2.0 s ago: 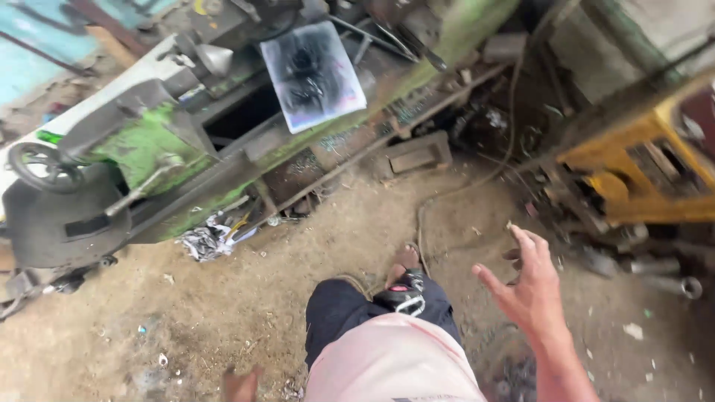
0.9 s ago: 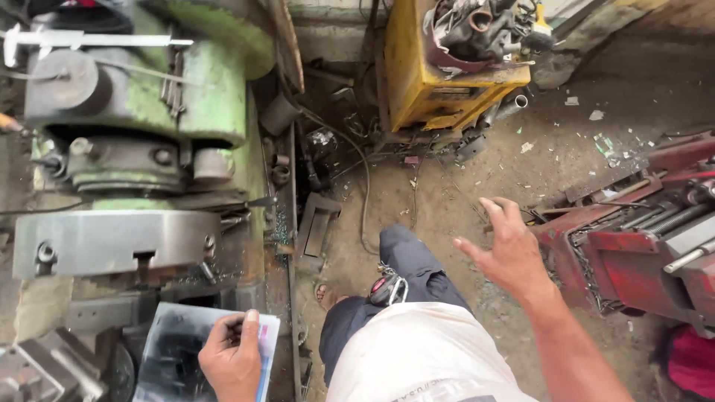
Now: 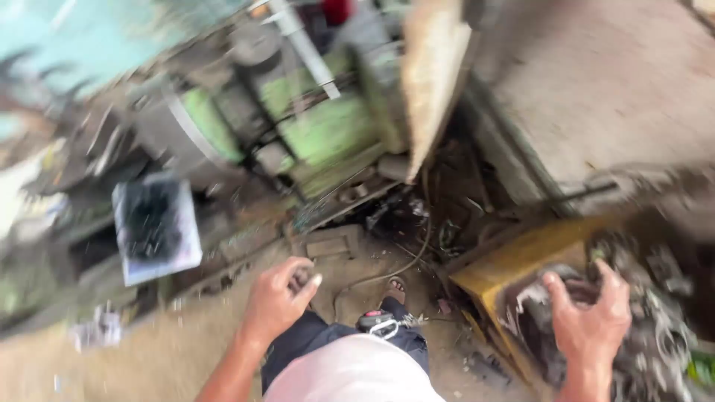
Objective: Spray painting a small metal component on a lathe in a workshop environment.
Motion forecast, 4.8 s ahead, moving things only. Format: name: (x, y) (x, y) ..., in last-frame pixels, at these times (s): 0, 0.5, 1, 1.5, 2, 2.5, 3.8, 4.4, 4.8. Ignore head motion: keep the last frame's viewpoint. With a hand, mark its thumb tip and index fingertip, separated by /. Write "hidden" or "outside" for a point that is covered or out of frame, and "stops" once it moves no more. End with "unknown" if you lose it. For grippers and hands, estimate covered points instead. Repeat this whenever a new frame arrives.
small black metal clip with prongs: hidden hidden hidden (164, 248) (164, 248) (157, 259) (126, 239) (149, 232) (146, 226)
black metal channel bracket: hidden hidden hidden (129, 215) (129, 215) (147, 221) (144, 215) stops
left hand: (317, 281)/(311, 272) (251, 353)/(242, 346) (166, 364)/(175, 366) (119, 291)/(130, 291) (129, 282)/(139, 284) (129, 283)/(131, 286) (95, 236)/(104, 236) (98, 242)/(110, 246) (93, 228)/(113, 240)
right hand: (551, 279)/(600, 262) (417, 247)/(438, 212) (233, 292)/(244, 251) (126, 209)/(147, 193) (155, 177)/(167, 168) (192, 186)/(199, 184) (200, 222)/(197, 223) (199, 207)/(207, 204) (207, 209)/(205, 208)

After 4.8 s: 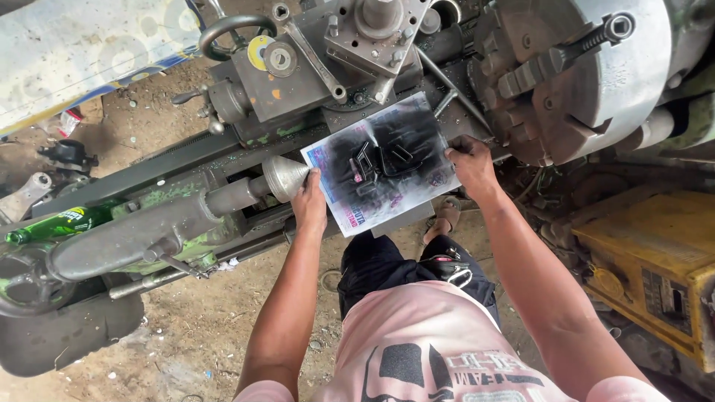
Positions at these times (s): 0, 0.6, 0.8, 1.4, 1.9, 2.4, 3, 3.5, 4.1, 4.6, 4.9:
paint-stained paper sheet: (381, 164) (382, 155) (384, 153) (387, 153) (386, 152) (385, 153) (383, 153) (380, 148) stops
small black metal clip with prongs: (362, 163) (364, 154) (365, 155) (362, 149) (362, 152) (357, 154) (345, 159) (345, 158) (344, 154) stops
left hand: (322, 166)/(319, 177) (324, 162)/(323, 175) (330, 167)/(328, 176) (366, 162)/(349, 157) (363, 171)/(349, 167) (358, 170)/(338, 164) (351, 171)/(333, 170) (329, 175)/(326, 171) (327, 162)/(325, 149) (327, 162)/(329, 149) (335, 160)/(337, 143)
right hand: (449, 152)/(446, 151) (450, 148)/(448, 147) (453, 149)/(451, 146) (456, 153)/(457, 147) (458, 155)/(459, 150) (456, 154)/(456, 150) (455, 157)/(453, 154) (447, 154)/(462, 143) (357, 164)/(377, 149) (361, 160)/(377, 145) (364, 158)/(381, 145)

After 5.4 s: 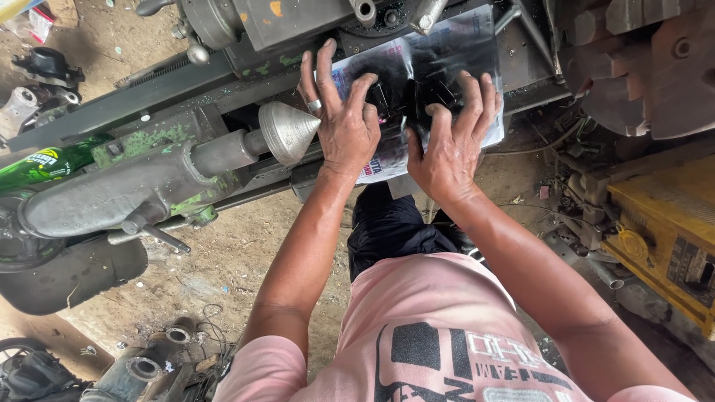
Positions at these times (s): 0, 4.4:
left hand: (360, 103)/(377, 82) outside
right hand: (413, 128)/(431, 112) (273, 386)/(267, 376)

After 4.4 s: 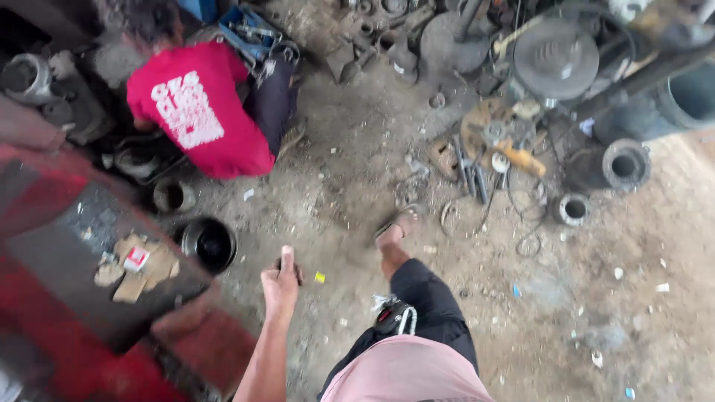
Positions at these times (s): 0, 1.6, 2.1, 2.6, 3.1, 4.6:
spray paint can: hidden hidden hidden (496, 248) outside outside
black spray can lid: hidden hidden hidden (562, 241) outside outside
right hand: (489, 364)/(498, 372) (439, 48)/(451, 68) (465, 13)/(476, 39) (489, 220)/(529, 272) outside outside

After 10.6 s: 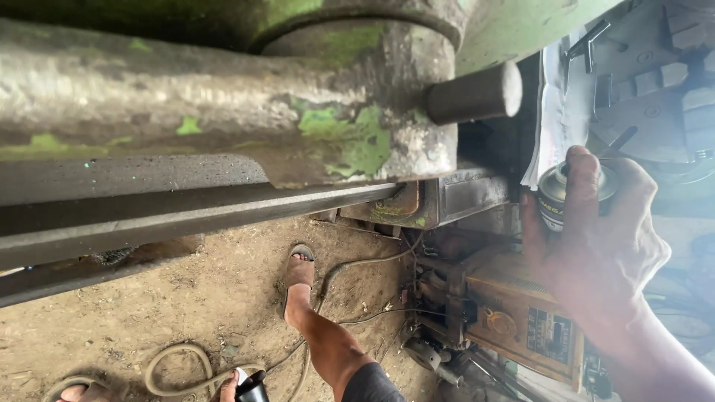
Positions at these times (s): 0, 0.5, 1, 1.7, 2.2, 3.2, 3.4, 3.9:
spray paint can: (570, 195) (582, 187) (586, 224) outside outside hidden hidden hidden
black spray can lid: hidden hidden (254, 393) outside hidden hidden hidden hidden
small white nozzle cover: hidden hidden (241, 372) outside outside hidden hidden hidden
right hand: (536, 192)/(580, 154) (543, 188)/(590, 136) (542, 205)/(603, 178) outside outside unknown

